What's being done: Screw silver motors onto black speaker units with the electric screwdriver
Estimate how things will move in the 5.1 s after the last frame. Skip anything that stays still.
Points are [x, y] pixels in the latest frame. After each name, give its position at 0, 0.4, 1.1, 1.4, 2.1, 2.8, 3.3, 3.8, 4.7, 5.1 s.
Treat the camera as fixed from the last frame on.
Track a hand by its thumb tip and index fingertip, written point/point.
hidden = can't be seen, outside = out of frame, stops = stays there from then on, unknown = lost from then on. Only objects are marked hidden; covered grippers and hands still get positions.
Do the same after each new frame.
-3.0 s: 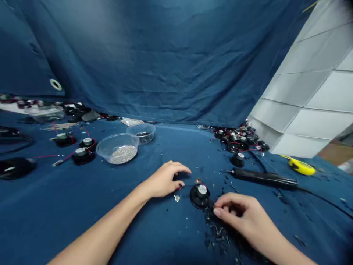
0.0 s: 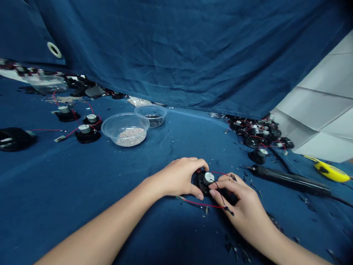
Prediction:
left hand: [204, 199]/[209, 174] [205, 200]/[209, 175] [204, 201]/[209, 174] [205, 202]/[209, 174] [205, 201]/[210, 174] [203, 199]/[210, 173] [204, 201]/[209, 174] [205, 202]/[209, 174] [207, 201]/[210, 174] [210, 188]/[211, 176]
right hand: [215, 191]/[211, 192] [214, 192]/[210, 193] [214, 191]/[210, 193] [214, 195]/[208, 195] [220, 194]/[209, 193] [241, 187]/[238, 198] [234, 204]/[225, 206] [217, 191]/[210, 194] [214, 189]/[219, 192] [216, 189]/[221, 192]

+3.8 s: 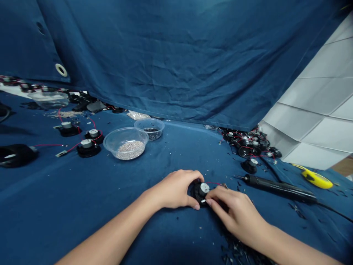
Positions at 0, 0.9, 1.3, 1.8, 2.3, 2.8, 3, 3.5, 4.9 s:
left hand: [201, 213]/[205, 185] [203, 212]/[206, 185] [206, 199]/[207, 188] [204, 198]/[207, 186] stops
right hand: [212, 202]/[207, 205] [210, 200]/[215, 202] [212, 200]/[216, 203] [215, 192]/[220, 199] [283, 195]/[256, 180] [246, 195]/[239, 195] [244, 197]/[237, 198] [243, 197]/[236, 199] [213, 199]/[208, 201]

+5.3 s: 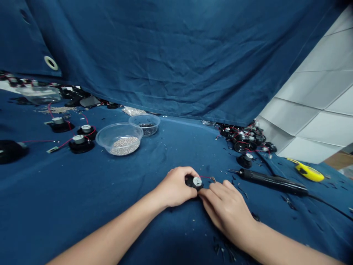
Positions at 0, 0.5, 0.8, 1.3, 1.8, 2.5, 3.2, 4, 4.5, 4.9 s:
right hand: [205, 195]/[200, 196] [207, 196]/[201, 195] [209, 201]/[203, 200] [230, 187]/[227, 189] [225, 185]/[218, 183] [207, 202]/[203, 202] [200, 194]/[198, 201] [204, 197]/[201, 197] [202, 200]/[199, 201] [203, 203]/[196, 198]

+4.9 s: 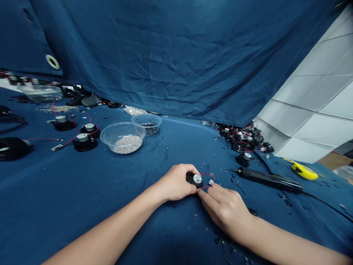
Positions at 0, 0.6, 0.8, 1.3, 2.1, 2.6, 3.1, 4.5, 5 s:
black corded electric screwdriver: [270, 180] [270, 180] [270, 180] [266, 177] [334, 182] [345, 177] outside [246, 135] [224, 135]
left hand: [195, 190]/[201, 180] [196, 189]/[200, 180] [195, 189]/[200, 180] [194, 190]/[198, 180] [194, 189]/[198, 180] [195, 189]/[200, 179] [197, 191]/[202, 182] [200, 191]/[204, 183] [200, 189]/[204, 187]
right hand: [205, 199]/[198, 194] [231, 193]/[225, 185] [275, 186]/[272, 191] [268, 170]/[268, 185] [323, 167]/[338, 159] [322, 169]/[321, 163] [333, 112]/[330, 106] [217, 136]/[222, 135] [198, 140]/[204, 128]

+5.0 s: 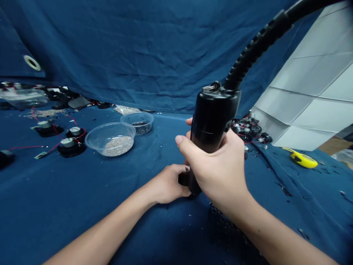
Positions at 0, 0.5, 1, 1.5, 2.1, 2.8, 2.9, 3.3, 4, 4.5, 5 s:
black speaker unit with silver motor and red wires: [185, 180] [187, 181] [188, 183] [187, 183] [190, 184] [189, 184] [190, 183] [188, 185] [192, 183] [195, 178] [200, 174]
black corded electric screwdriver: [210, 132] [221, 137] [230, 140] [229, 133] [237, 134] [239, 136] [238, 134] [240, 131] [243, 128] [297, 116] [321, 119]
left hand: [192, 189]/[196, 187] [191, 192]/[196, 184] [189, 193]/[195, 183] [188, 195]/[196, 179] [192, 191]/[195, 183] [190, 197]/[195, 181] [190, 195]/[199, 181] [188, 201]/[200, 180] [196, 197]/[198, 179] [200, 194]/[201, 169] [211, 188]/[199, 175]
right hand: [180, 140]/[186, 126] [190, 139]/[195, 123] [196, 143]/[202, 139] [199, 138]/[204, 132] [201, 142]/[207, 135] [203, 151]/[205, 141] [206, 148]/[208, 139] [211, 147]/[213, 141] [215, 142]/[218, 129] [293, 102]/[300, 89] [335, 91]/[346, 79]

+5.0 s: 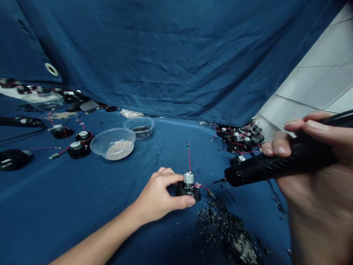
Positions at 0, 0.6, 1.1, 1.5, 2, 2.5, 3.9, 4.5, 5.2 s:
black speaker unit with silver motor and red wires: [189, 187] [189, 187] [184, 184] [183, 184] [183, 184] [182, 184] [182, 184] [182, 178] [176, 176]
black corded electric screwdriver: [295, 155] [285, 153] [250, 149] [232, 155] [227, 155] [225, 155] [250, 152] [221, 163] [205, 164]
left hand: [196, 202]/[188, 187] [196, 206]/[190, 178] [181, 188]/[186, 173] [181, 189]/[186, 175] [181, 189]/[186, 174] [180, 190]/[187, 175] [180, 189]/[186, 175] [185, 192]/[187, 174] [179, 192]/[182, 177]
right hand: [309, 129]/[317, 120] [288, 131]/[289, 128] [225, 145]/[232, 141] [213, 147]/[220, 144] [210, 148]/[216, 146] [202, 151]/[209, 147] [225, 143]/[232, 135] [225, 155]/[221, 158] [187, 188]/[178, 183]

